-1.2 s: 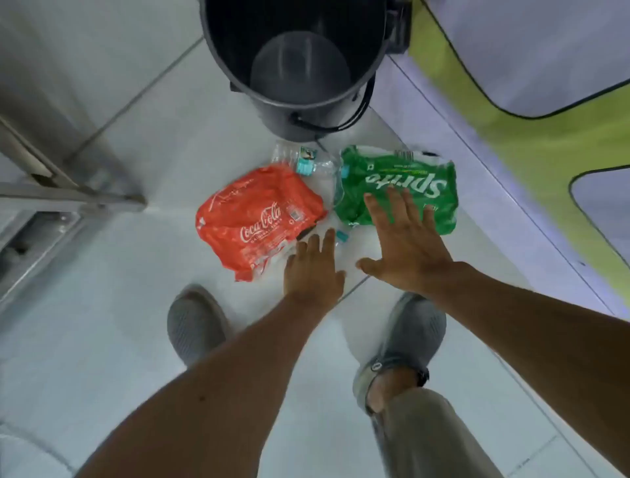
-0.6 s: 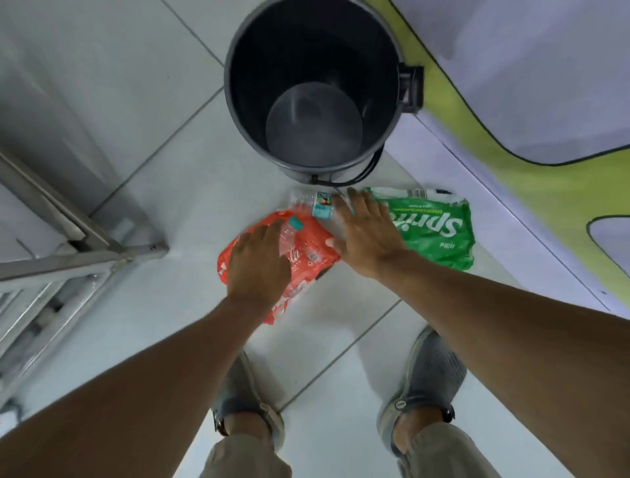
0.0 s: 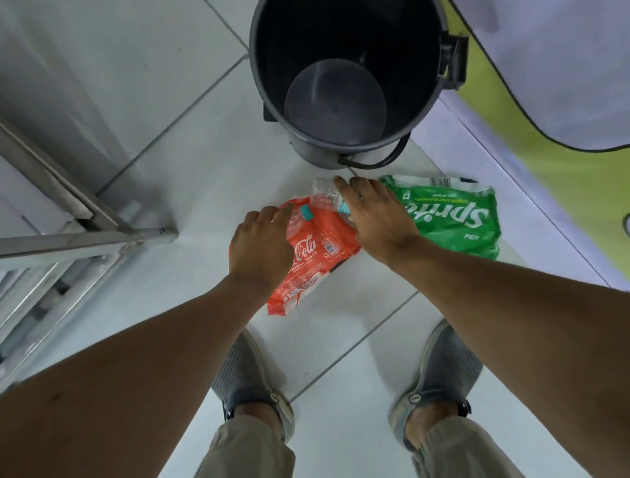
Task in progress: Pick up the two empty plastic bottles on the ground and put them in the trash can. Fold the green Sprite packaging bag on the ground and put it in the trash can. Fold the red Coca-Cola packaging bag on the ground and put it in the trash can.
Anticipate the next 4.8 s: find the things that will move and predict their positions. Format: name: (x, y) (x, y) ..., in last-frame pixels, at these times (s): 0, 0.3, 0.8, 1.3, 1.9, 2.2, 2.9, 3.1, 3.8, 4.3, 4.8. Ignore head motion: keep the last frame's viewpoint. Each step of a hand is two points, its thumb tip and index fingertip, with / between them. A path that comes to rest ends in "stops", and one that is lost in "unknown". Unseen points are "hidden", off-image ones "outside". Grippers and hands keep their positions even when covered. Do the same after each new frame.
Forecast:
clear plastic bottle with teal cap: (290, 235) (284, 234) (324, 76) (324, 91) (332, 113) (332, 113) (332, 113) (332, 113) hidden hidden hidden
clear plastic bottle with teal cap: (340, 199) (367, 214) (389, 63) (374, 77) (365, 91) (365, 91) (365, 91) (365, 91) hidden hidden hidden
green Sprite packaging bag: (440, 217) (440, 217) (440, 217) (440, 217) (440, 217) (441, 212) (450, 232) (491, 231) (380, 10) (365, 73) (365, 73)
red Coca-Cola packaging bag: (300, 252) (300, 252) (300, 252) (300, 252) (300, 252) (300, 252) (300, 252) (300, 252) (300, 252) (300, 252) (284, 247)
left hand: (289, 237)/(286, 207) (276, 247)/(274, 195) (354, 49)/(328, 31) (333, 28)/(288, 1) (427, 273)/(425, 211) (436, 258)/(440, 185) (412, 260)/(418, 235) (441, 271)/(449, 238) (335, 104)/(341, 38) (262, 221)/(250, 169) (308, 295)/(276, 231)
right hand: (343, 220)/(346, 181) (400, 247)/(382, 181) (381, 55)/(412, 11) (374, 56)/(417, 17) (463, 279)/(472, 210) (445, 262)/(453, 189) (480, 264)/(471, 245) (532, 278)/(518, 252) (433, 91)/(427, 71) (351, 135)/(351, 96) (326, 280)/(290, 220)

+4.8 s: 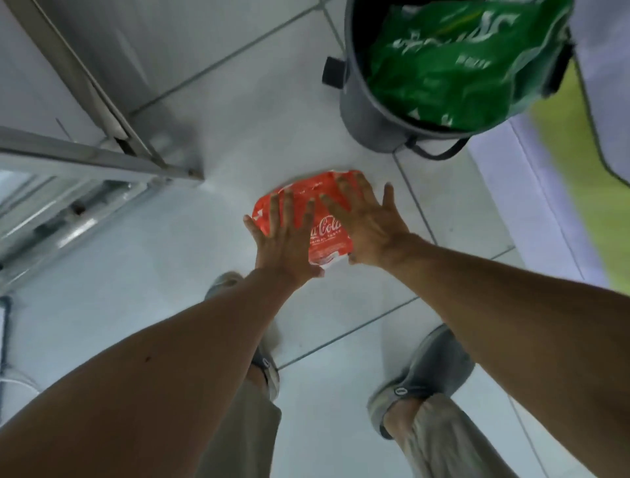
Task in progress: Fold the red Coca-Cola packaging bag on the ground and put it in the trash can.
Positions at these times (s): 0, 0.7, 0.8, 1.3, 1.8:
red Coca-Cola packaging bag: (313, 217) (322, 222) (327, 217) outside outside
left hand: (325, 270)/(308, 198) (314, 265)/(314, 217) (318, 265)/(319, 207) (515, 54)/outside (392, 78)/outside
right hand: (347, 259)/(326, 190) (353, 261)/(344, 214) (365, 265)/(353, 208) outside (466, 56)/(457, 49)

